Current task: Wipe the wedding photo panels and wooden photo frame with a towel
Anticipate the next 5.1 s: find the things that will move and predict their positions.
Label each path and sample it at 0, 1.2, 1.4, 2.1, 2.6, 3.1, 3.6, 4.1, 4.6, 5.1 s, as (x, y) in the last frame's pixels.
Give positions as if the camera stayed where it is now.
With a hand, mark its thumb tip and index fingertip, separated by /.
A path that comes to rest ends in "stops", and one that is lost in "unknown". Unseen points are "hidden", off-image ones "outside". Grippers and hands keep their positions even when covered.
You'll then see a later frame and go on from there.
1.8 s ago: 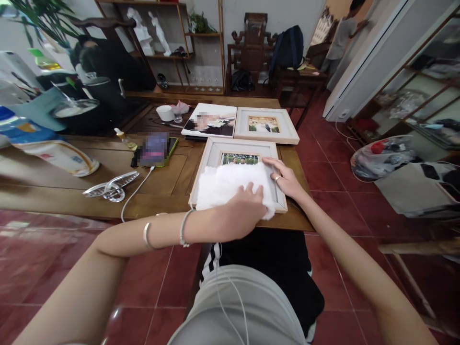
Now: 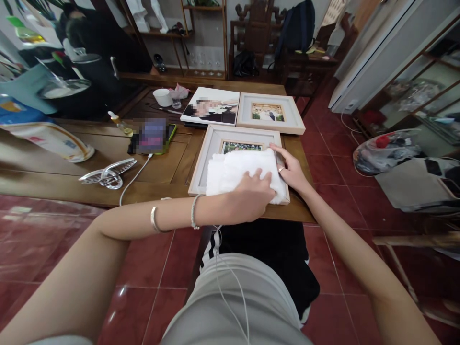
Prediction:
white towel: (243, 175) (218, 134) (206, 133) (202, 161) (203, 153) (210, 139) (204, 171) (202, 135) (203, 175) (215, 138)
left hand: (261, 196)/(264, 193) (231, 152)/(238, 155) (213, 150)/(221, 153) (203, 182)/(212, 186) (203, 173)/(212, 177) (213, 158)/(221, 162) (210, 193)/(216, 195) (211, 154)/(219, 153) (212, 195)/(220, 196) (229, 154)/(237, 149)

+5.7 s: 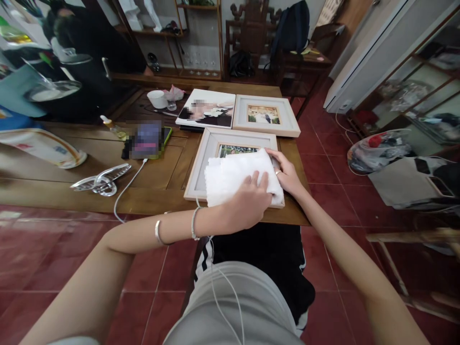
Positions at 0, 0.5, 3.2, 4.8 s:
white towel: (241, 178) (234, 172) (199, 169) (196, 175)
wooden frame with green garden wedding photo: (236, 161) (236, 161) (283, 181) hidden
left hand: (262, 202)/(265, 193) (251, 197)/(254, 195) (203, 190)/(203, 204) (258, 146)/(246, 155)
right hand: (275, 170)/(265, 150) (273, 171)/(266, 153) (321, 182)/(321, 177) unknown

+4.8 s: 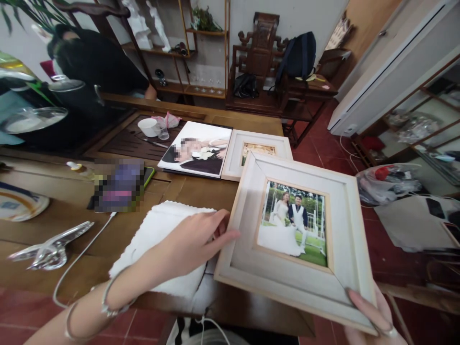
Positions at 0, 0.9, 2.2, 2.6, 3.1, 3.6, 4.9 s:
white towel: (167, 247) (167, 247) (167, 247) (167, 247) (167, 247) (165, 251) (162, 229)
wooden frame with green garden wedding photo: hidden (265, 141) (261, 153) stops
white wedding portrait panel: (197, 149) (200, 149) (170, 163) (217, 243) (261, 270) (273, 259) (238, 231)
left hand: (238, 229)/(226, 231) (186, 148)/(177, 153) (133, 142)/(131, 148) (202, 198)/(196, 196) (187, 267)/(197, 243) (165, 268)/(178, 251) (177, 241)/(186, 229)

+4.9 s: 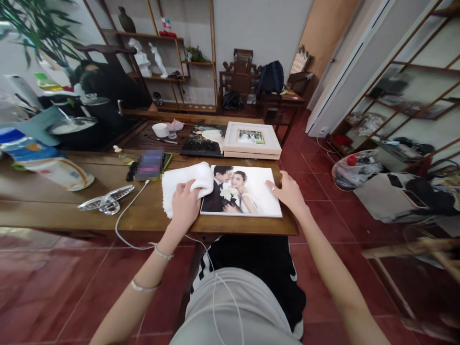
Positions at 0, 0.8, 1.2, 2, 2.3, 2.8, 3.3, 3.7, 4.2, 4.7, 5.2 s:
white towel: (187, 186) (191, 186) (191, 186) (198, 158) (209, 168) (213, 194) (214, 174) (210, 183) (216, 199) (215, 175) (224, 205)
left hand: (197, 197)/(202, 190) (199, 198)/(206, 190) (200, 198)/(207, 193) (202, 174)/(210, 169) (216, 180)/(222, 175) (220, 212)/(223, 215) (219, 187)/(226, 182) (217, 198)/(220, 196) (221, 218)/(226, 217) (223, 187)/(229, 184) (229, 228)/(237, 224)
right hand: (267, 182)/(277, 174) (263, 188)/(264, 176) (258, 190)/(259, 181) (259, 189)/(257, 180) (259, 190)/(257, 180) (260, 189)/(259, 178) (255, 189)/(253, 178) (256, 188)/(253, 179) (255, 188)/(252, 180) (255, 188)/(253, 179) (255, 188)/(256, 178)

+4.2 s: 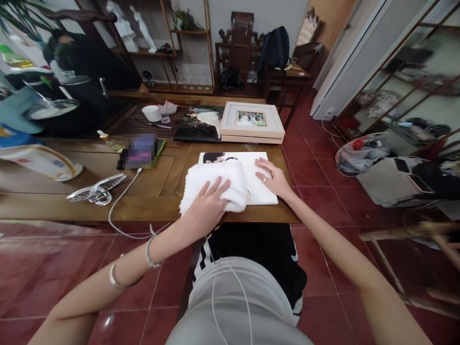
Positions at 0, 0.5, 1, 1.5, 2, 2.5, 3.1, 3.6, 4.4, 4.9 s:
white towel: (214, 186) (212, 160) (222, 193) (225, 160) (230, 192) (229, 159) (238, 196) (237, 187) (235, 174) (231, 211)
left hand: (220, 206)/(226, 205) (222, 174)/(228, 170) (228, 216)/(237, 212) (237, 172)/(241, 166) (240, 208)/(243, 207) (242, 171)/(244, 165) (250, 216)/(249, 215) unknown
right hand: (256, 174)/(253, 165) (256, 174)/(254, 164) (256, 174)/(258, 163) (257, 174)/(258, 163) (259, 172)/(255, 163) (259, 173)/(254, 164) (262, 172)/(254, 165) (262, 172)/(255, 164) (266, 165)/(259, 160) (259, 172)/(253, 164)

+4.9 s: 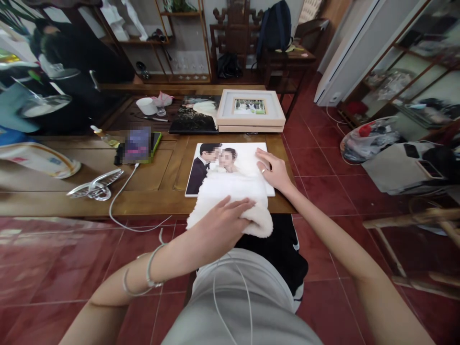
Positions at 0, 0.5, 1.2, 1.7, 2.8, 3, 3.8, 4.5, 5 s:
white towel: (230, 202) (175, 112) (193, 153) (198, 176) (212, 185) (207, 165) (224, 185) (227, 162) (228, 162)
left hand: (239, 224)/(247, 224) (187, 147)/(199, 148) (208, 165)/(209, 169) (214, 197)/(212, 200) (228, 208)/(230, 205) (228, 184)/(225, 181) (238, 203)/(241, 204) (241, 180)/(244, 180) (243, 178)/(246, 176)

